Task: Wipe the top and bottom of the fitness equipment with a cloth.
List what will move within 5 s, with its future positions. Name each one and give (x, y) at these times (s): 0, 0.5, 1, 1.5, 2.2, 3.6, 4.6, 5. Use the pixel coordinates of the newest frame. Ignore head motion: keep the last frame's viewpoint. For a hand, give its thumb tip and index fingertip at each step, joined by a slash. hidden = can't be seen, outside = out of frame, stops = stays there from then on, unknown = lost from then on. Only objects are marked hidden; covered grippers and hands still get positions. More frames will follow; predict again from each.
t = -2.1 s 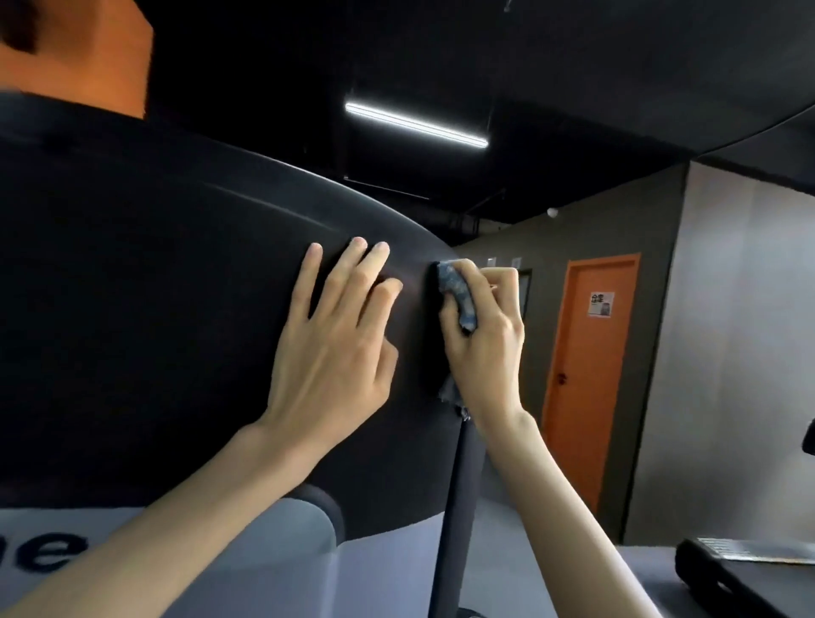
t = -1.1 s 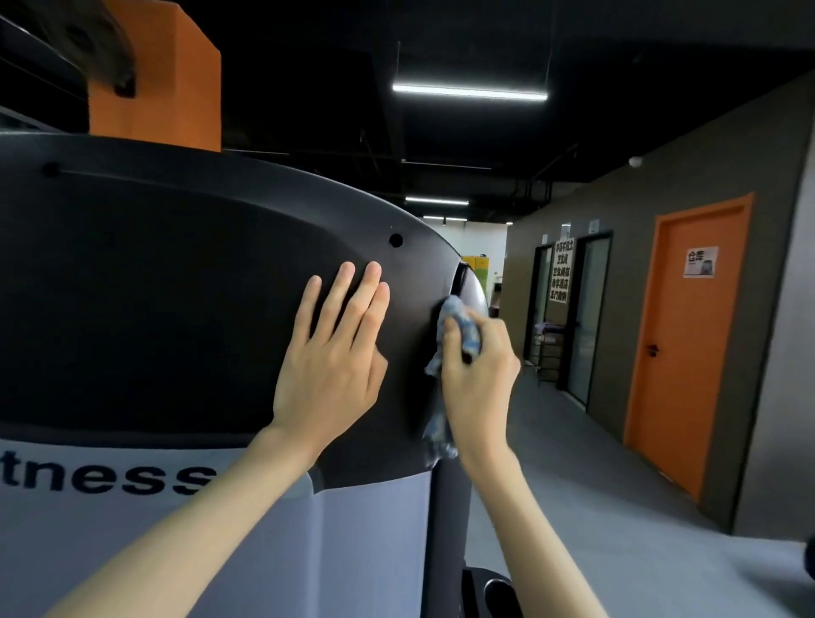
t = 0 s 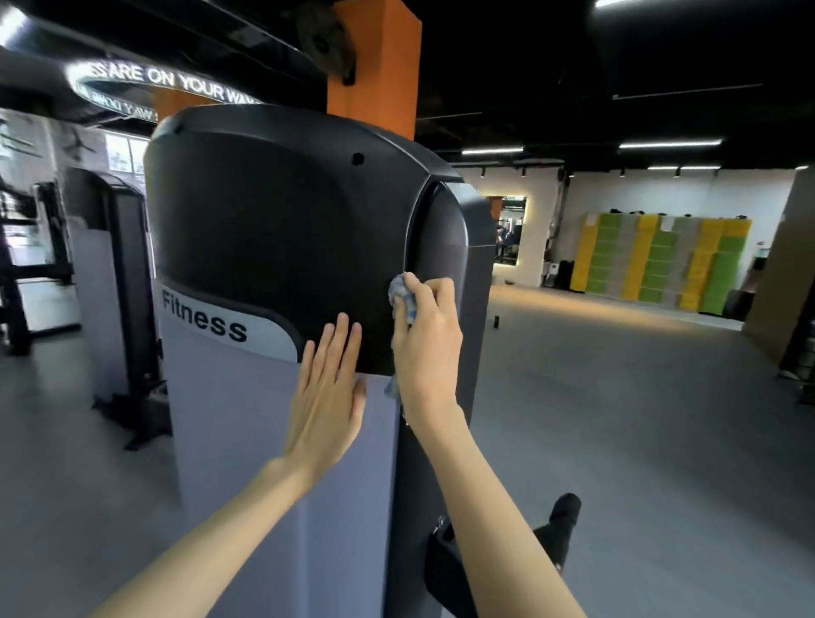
blue and white patterned cloth: (400, 299) (394, 429) (389, 525) outside outside outside outside outside
left hand: (358, 377)/(352, 322) (331, 461)/(350, 405) (320, 583)/(333, 525) outside outside outside outside outside
right hand: (405, 295)/(406, 277) (394, 431)/(400, 406) (387, 536)/(391, 511) outside outside outside outside outside

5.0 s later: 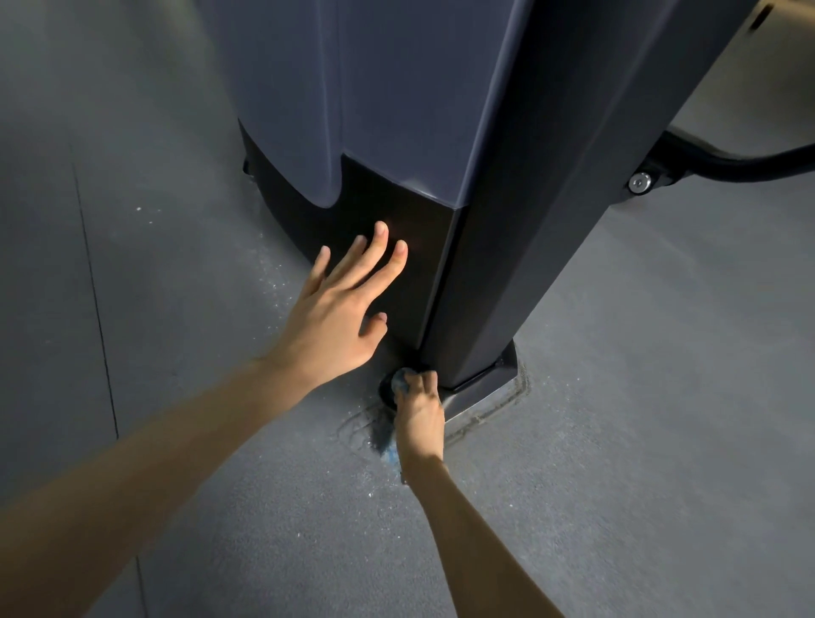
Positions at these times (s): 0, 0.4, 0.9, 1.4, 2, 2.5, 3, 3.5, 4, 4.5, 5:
blue and white patterned cloth: (399, 386) (404, 456) (291, 290) hidden hidden hidden hidden hidden hidden hidden hidden
left hand: (375, 319)/(398, 248) (392, 305)/(399, 247) (224, 133)/(226, 11) unknown
right hand: (401, 404)/(398, 390) (430, 446)/(409, 408) (305, 293)/(299, 259) unknown

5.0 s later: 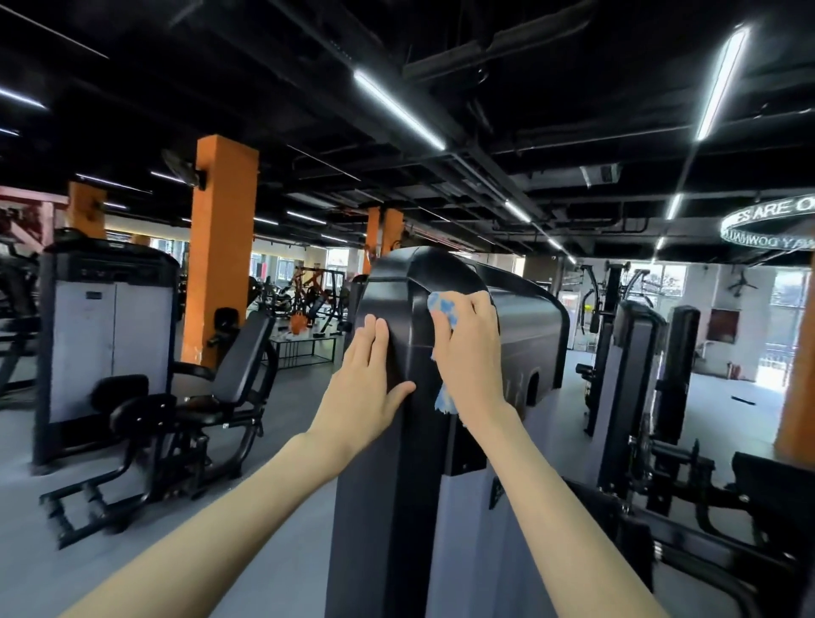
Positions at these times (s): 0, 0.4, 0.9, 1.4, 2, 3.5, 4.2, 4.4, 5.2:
blue and white patterned cloth: (442, 310) (446, 323) (460, 365) (446, 500) (435, 570) outside outside outside outside
left hand: (412, 377)/(379, 314) (410, 378)/(379, 315) (409, 383)/(378, 318) (396, 500)/(377, 438) (389, 506)/(379, 444) outside outside outside outside
right hand: (441, 305)/(441, 294) (446, 304)/(442, 298) (462, 359)/(461, 339) (438, 506)/(441, 486) (431, 569)/(432, 561) outside outside outside outside

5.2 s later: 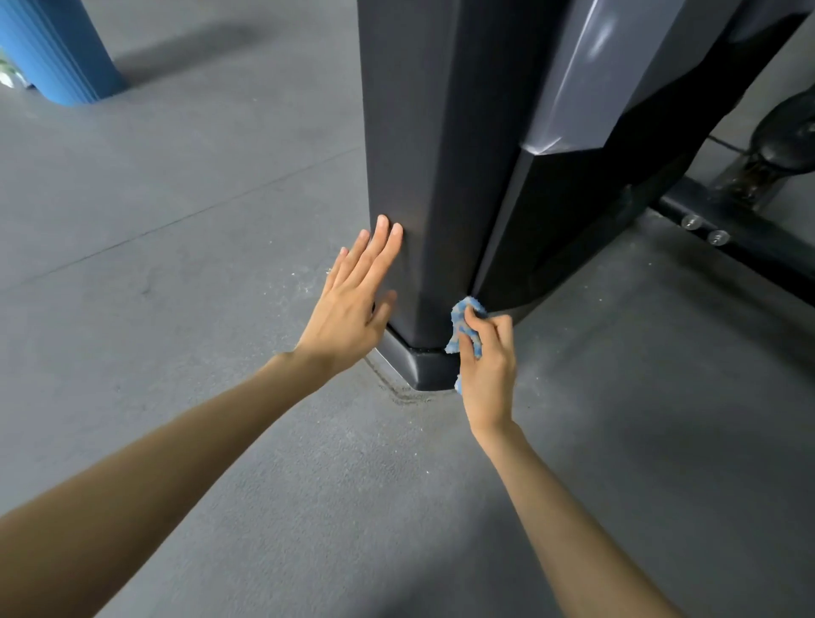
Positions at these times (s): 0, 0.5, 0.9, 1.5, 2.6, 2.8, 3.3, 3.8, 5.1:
blue and white patterned cloth: (465, 325) (429, 356) (418, 357) (446, 397) (405, 366) (436, 368) (472, 290) (634, 270) hidden
left hand: (384, 290)/(393, 226) (390, 300)/(399, 229) (377, 289)/(396, 229) (380, 271)/(399, 230) (381, 268)/(399, 226) (385, 272)/(399, 226) (391, 279)/(399, 228) (599, 277)/(602, 223) unknown
right hand: (459, 336)/(465, 314) (441, 381)/(432, 353) (438, 391)/(423, 355) (396, 359)/(389, 361) (421, 451)/(415, 378) (442, 440)/(441, 372) (480, 298)/(485, 278) (664, 253)/(676, 235) unknown

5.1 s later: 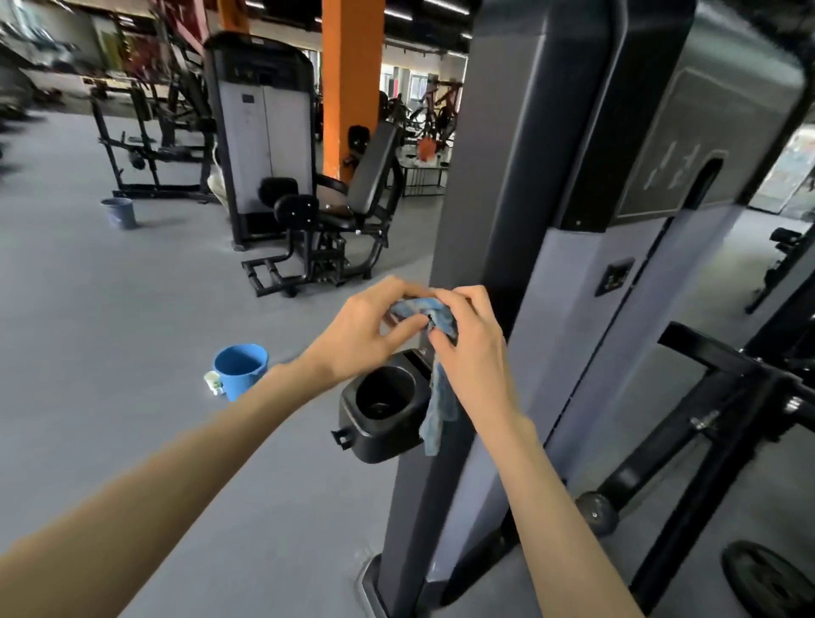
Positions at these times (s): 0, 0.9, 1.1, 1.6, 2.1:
blue and white patterned cloth: (433, 334) (205, 307) (218, 293) (226, 278) (240, 300)
left hand: (423, 318)/(429, 295) (195, 268)/(199, 267) (206, 266)/(212, 266) (219, 264)/(226, 265) (232, 302)/(233, 302)
right hand: (431, 328)/(429, 294) (219, 270)/(217, 264) (233, 267)/(229, 265) (240, 269)/(238, 268) (246, 297)/(242, 299)

